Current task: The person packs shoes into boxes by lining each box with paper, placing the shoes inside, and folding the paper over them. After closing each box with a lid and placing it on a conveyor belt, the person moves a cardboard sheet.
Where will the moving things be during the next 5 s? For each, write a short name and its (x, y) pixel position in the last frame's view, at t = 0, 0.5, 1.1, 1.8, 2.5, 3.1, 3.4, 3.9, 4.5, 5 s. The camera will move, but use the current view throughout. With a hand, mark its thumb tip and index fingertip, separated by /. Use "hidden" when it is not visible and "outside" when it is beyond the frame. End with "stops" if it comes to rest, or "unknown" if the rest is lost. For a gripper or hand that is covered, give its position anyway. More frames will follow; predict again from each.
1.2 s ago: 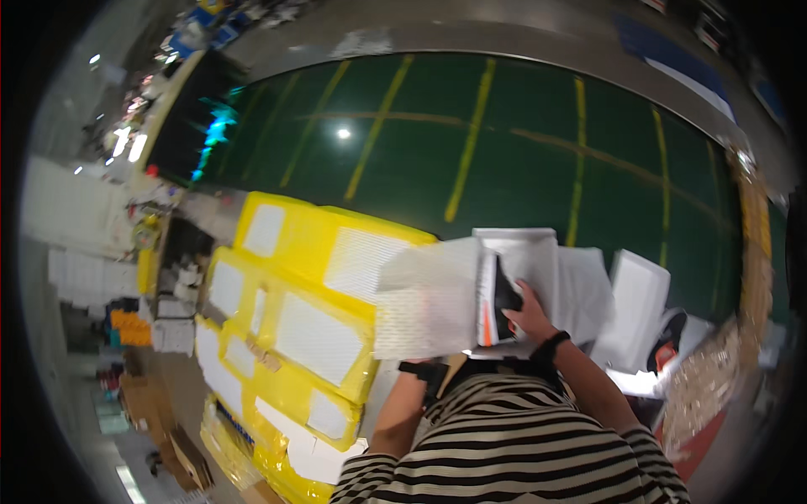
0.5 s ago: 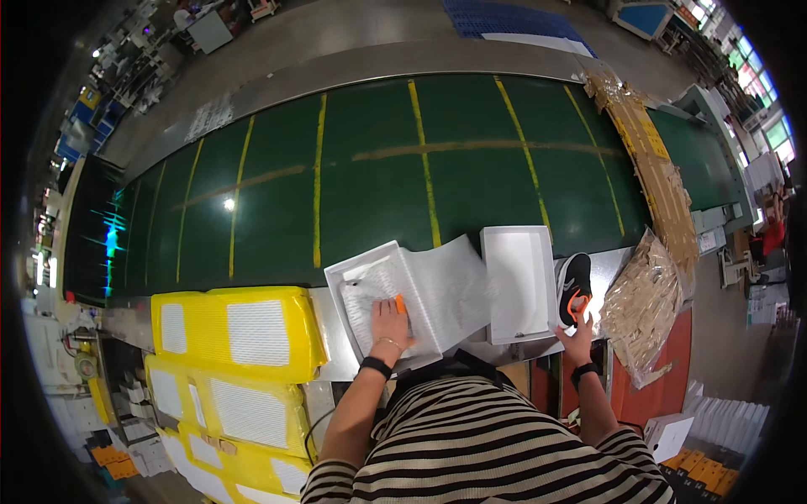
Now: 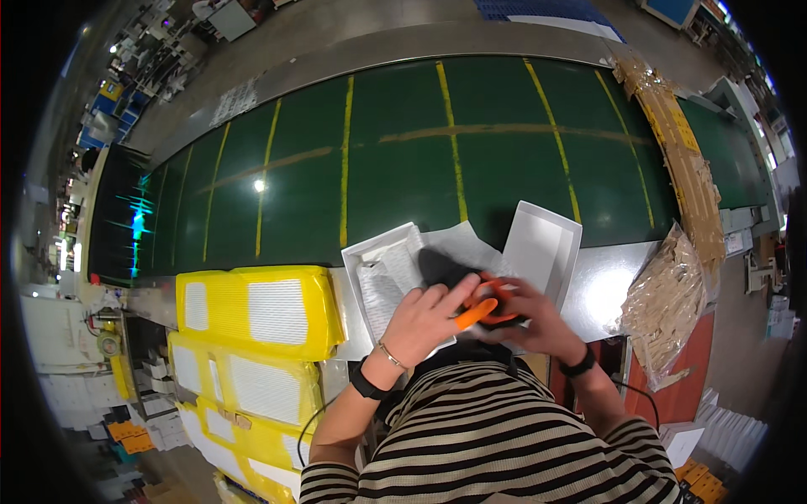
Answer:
white shoe box base: (388, 283) (388, 283) (388, 283) (388, 283) (397, 297) (444, 300) (629, 319) (703, 394) hidden hidden
white GEOX box lid: (540, 262) (540, 262) (540, 262) (519, 270) (401, 292) (430, 284) (613, 300) (706, 393) hidden hidden
black and orange sneaker: (469, 290) (398, 275) hidden hidden hidden hidden hidden hidden hidden hidden
white tissue paper: (422, 262) (422, 262) (399, 286) (401, 286) hidden hidden hidden hidden hidden hidden
left hand: (448, 315)/(461, 299) (408, 279)/(399, 287) (358, 280)/(355, 270) (480, 298)/(462, 261) (379, 308)/(364, 295) (399, 293)/(411, 294) (515, 282)/(517, 280) (502, 336)/(499, 321) (438, 398)/(433, 395) (390, 422)/(385, 415)
right hand: (501, 334)/(504, 315) (466, 333)/(463, 336) (435, 332)/(434, 329) (567, 312)/(558, 290) (430, 298)/(445, 278) (465, 312)/(476, 282) (619, 355)/(617, 331) (666, 377)/(675, 380) (507, 355)/(491, 335) (501, 340)/(493, 302)

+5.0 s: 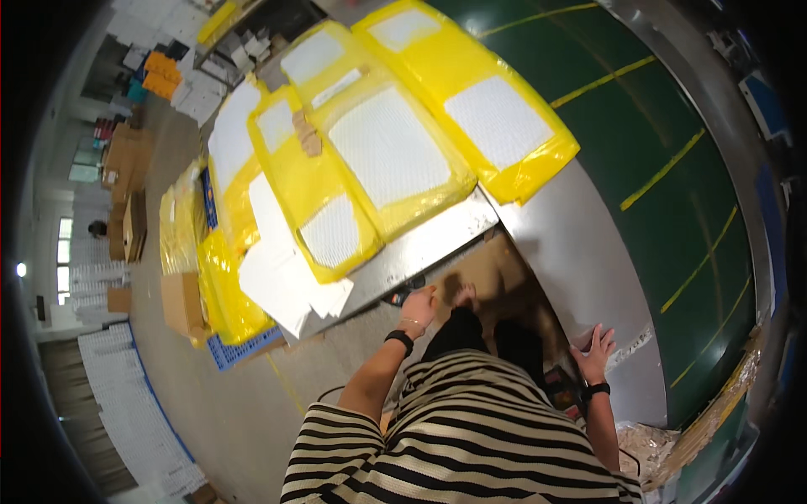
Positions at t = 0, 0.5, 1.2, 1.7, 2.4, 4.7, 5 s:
brown cardboard sheet: (492, 277) (492, 277) (492, 277) (492, 277) (492, 277) (492, 277) (493, 319)
left hand: (438, 300)/(437, 290) (550, 284)/(559, 226) (539, 274)/(551, 218) (539, 274)/(554, 222) (559, 278)/(578, 259) (415, 307)/(411, 295) (431, 299)/(430, 294)
right hand: (572, 351)/(601, 325) (598, 350)/(619, 343) (598, 348)/(616, 343) (600, 361)/(618, 367) unknown

